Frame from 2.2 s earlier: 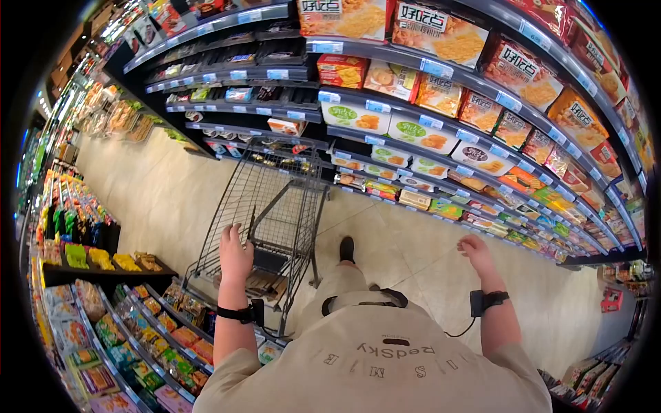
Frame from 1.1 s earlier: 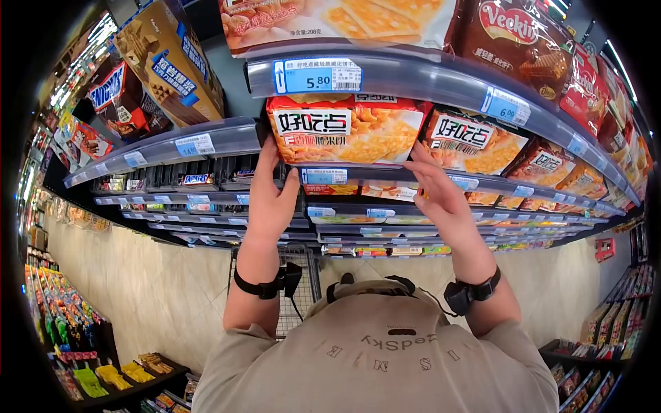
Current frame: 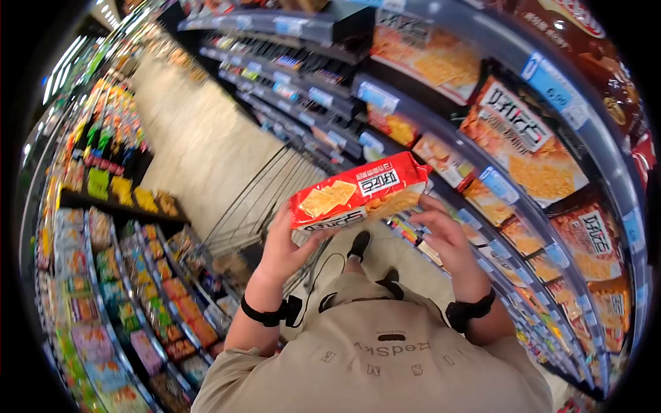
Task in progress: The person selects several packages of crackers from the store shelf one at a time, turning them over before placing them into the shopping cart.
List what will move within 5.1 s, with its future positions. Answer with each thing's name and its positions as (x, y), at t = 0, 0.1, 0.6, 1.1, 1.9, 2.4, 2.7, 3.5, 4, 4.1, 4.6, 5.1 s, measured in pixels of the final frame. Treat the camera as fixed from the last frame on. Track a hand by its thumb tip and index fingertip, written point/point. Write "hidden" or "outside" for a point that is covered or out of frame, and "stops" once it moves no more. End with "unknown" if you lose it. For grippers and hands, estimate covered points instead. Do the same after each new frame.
red cracker package: (359, 193) (347, 227) (276, 298) (204, 313) (222, 293) (258, 261) (277, 253) (285, 251) (277, 249) (272, 249) (276, 258) (276, 258)
left hand: (318, 230)/(312, 202) (313, 259)/(304, 233) (249, 309)/(234, 283) (188, 322)/(187, 317) (217, 308)/(213, 297) (254, 262)/(248, 266) (279, 252)/(272, 261) (288, 254)/(285, 261) (276, 255)/(277, 259) (266, 254)/(267, 257) (220, 296)/(222, 294) (241, 284)/(244, 281)
right hand: (425, 235)/(413, 218) (413, 248)/(400, 233) (339, 286)/(326, 276) (249, 303)/(251, 293) (228, 285)/(228, 279) (263, 257)/(265, 251) (282, 261)/(284, 257) (286, 256)/(290, 256) (279, 246)/(283, 249) (280, 240)/(284, 242) (302, 251)/(302, 250) (351, 283)/(351, 278)

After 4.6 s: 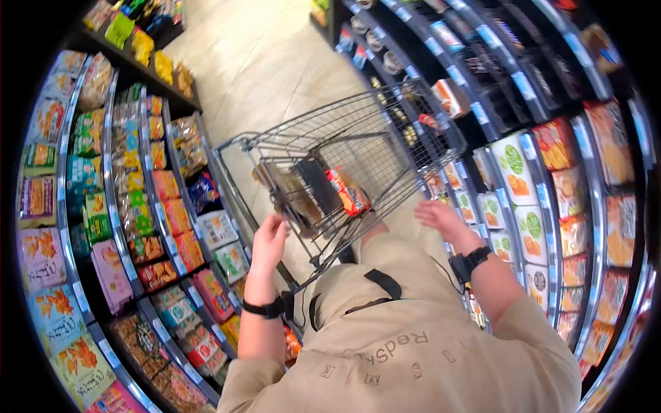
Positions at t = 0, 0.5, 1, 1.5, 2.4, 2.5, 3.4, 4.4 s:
dark green cracker package: (620, 229) (620, 229) (620, 229) (620, 229) (620, 231) (618, 230) (570, 278) (413, 281)
left hand: (284, 222)/(285, 219) (349, 216)/(350, 213) (468, 234)/(468, 228) (529, 261)/(534, 253) (614, 201)/(623, 186) (612, 202)/(620, 187) (556, 273)/(570, 255) (374, 283)/(369, 255)
right hand: (427, 203)/(419, 201) (475, 258)/(468, 252) (511, 315)/(506, 307) (539, 327)/(538, 318) (608, 281)/(619, 267) (609, 279)/(619, 265) (559, 323)/(567, 306) (475, 290)/(466, 264)

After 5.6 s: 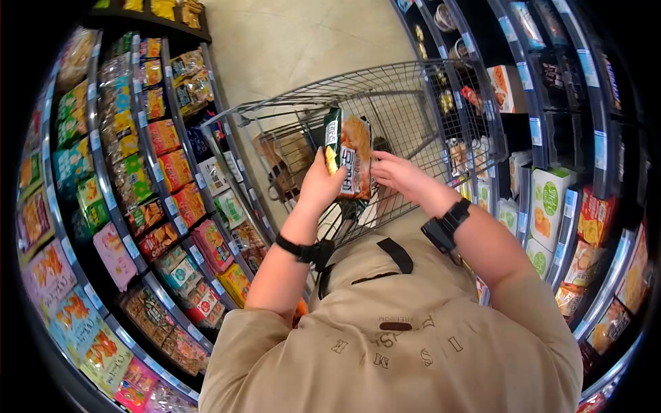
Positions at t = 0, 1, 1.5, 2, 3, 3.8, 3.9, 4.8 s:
dark green cracker package: (348, 160) (373, 149) (368, 152) stops
brown cracker package: (609, 322) (609, 322) (609, 322) (609, 322) (609, 322) (609, 322) (609, 322) (561, 327)
left hand: (343, 166)/(319, 145) (375, 172)/(369, 173) (328, 171)/(328, 161) (257, 212)/(258, 203) (467, 297)/(477, 290) (510, 344)/(519, 341) (519, 349)/(528, 346) (574, 359)/(585, 358)
right hand: (374, 159)/(369, 152) (378, 164)/(374, 160) (397, 161)/(391, 158) (440, 240)/(436, 230) (465, 350)/(465, 343) (473, 371)/(475, 366) (481, 374)/(483, 369) (540, 392)/(550, 391)

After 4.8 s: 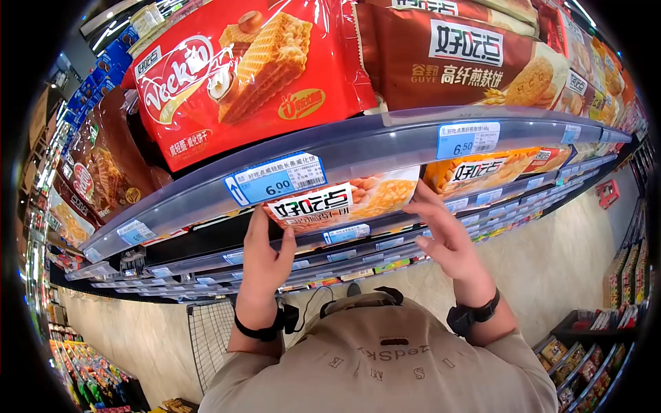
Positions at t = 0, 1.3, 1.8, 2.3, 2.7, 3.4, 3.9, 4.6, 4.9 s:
brown cracker package: (343, 201) (356, 380) outside outside (210, 407) (243, 369) (250, 357) stops
left hand: (284, 227)/(273, 196) (321, 394)/(306, 376) outside outside outside (239, 371)/(241, 371) (252, 362)/(259, 368) (233, 408)/(233, 406) outside
right hand: (418, 240)/(406, 207) (418, 392)/(399, 380) outside/(266, 409) outside/(215, 409) (211, 400)/(215, 397) (239, 366)/(244, 360) (249, 365)/(255, 362) (230, 357)/(234, 357) (235, 363)/(238, 363)

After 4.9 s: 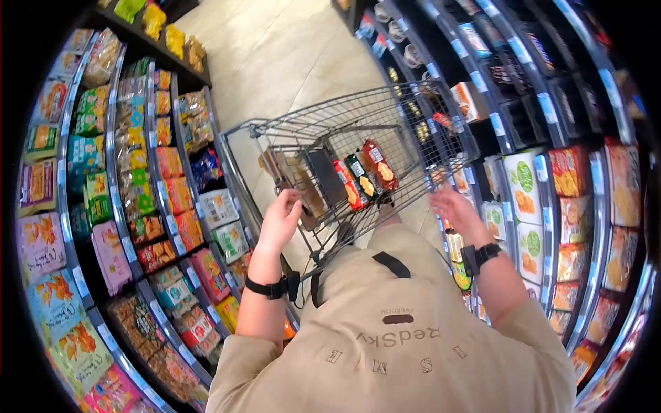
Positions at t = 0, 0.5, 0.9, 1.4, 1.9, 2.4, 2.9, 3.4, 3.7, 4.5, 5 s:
orange cracker package: (577, 367) (577, 367) (577, 367) (577, 367) (577, 367) (577, 367) (577, 367) (575, 368) (568, 378) (504, 369) (444, 351)
left hand: (300, 200)/(299, 193) (369, 196)/(371, 187) (440, 234)/(444, 225) (472, 314)/(479, 305) (491, 356)/(500, 350) (551, 360)/(560, 358) (577, 358)/(589, 354) (572, 361)/(584, 354) (565, 372)/(575, 370) (499, 368)/(499, 361) (417, 360)/(411, 354)
right hand: (443, 191)/(436, 188) (482, 276)/(478, 269) (479, 333)/(477, 325) (457, 383)/(457, 376) (450, 406)/(451, 401) (487, 393)/(489, 387) (545, 393)/(552, 390) (554, 391)/(564, 387) (546, 396)/(558, 392) (507, 375)/(507, 365) (474, 346)/(471, 333)

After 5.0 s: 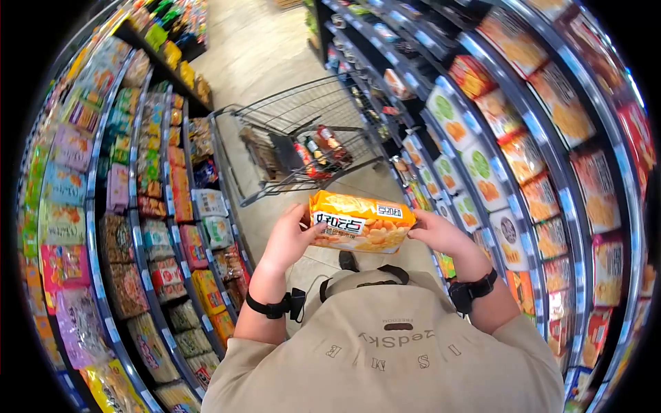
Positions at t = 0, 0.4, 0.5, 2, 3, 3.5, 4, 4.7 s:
orange cracker package: (359, 222) (297, 209) (294, 204) (336, 132) (339, 142) (338, 136) stops
left hand: (323, 224)/(313, 214) (268, 223)/(259, 217) (266, 219)/(257, 212) (345, 152)/(345, 157) (331, 142)/(317, 146) (294, 138)/(293, 139) (238, 160)/(240, 159) (332, 127)/(334, 126)
right hand: (408, 229)/(402, 219) (341, 203)/(341, 199) (335, 198)/(335, 195) (332, 123)/(330, 119) (342, 145)/(347, 141) (343, 129)/(348, 129) (358, 144)/(359, 145) (443, 197)/(443, 192)

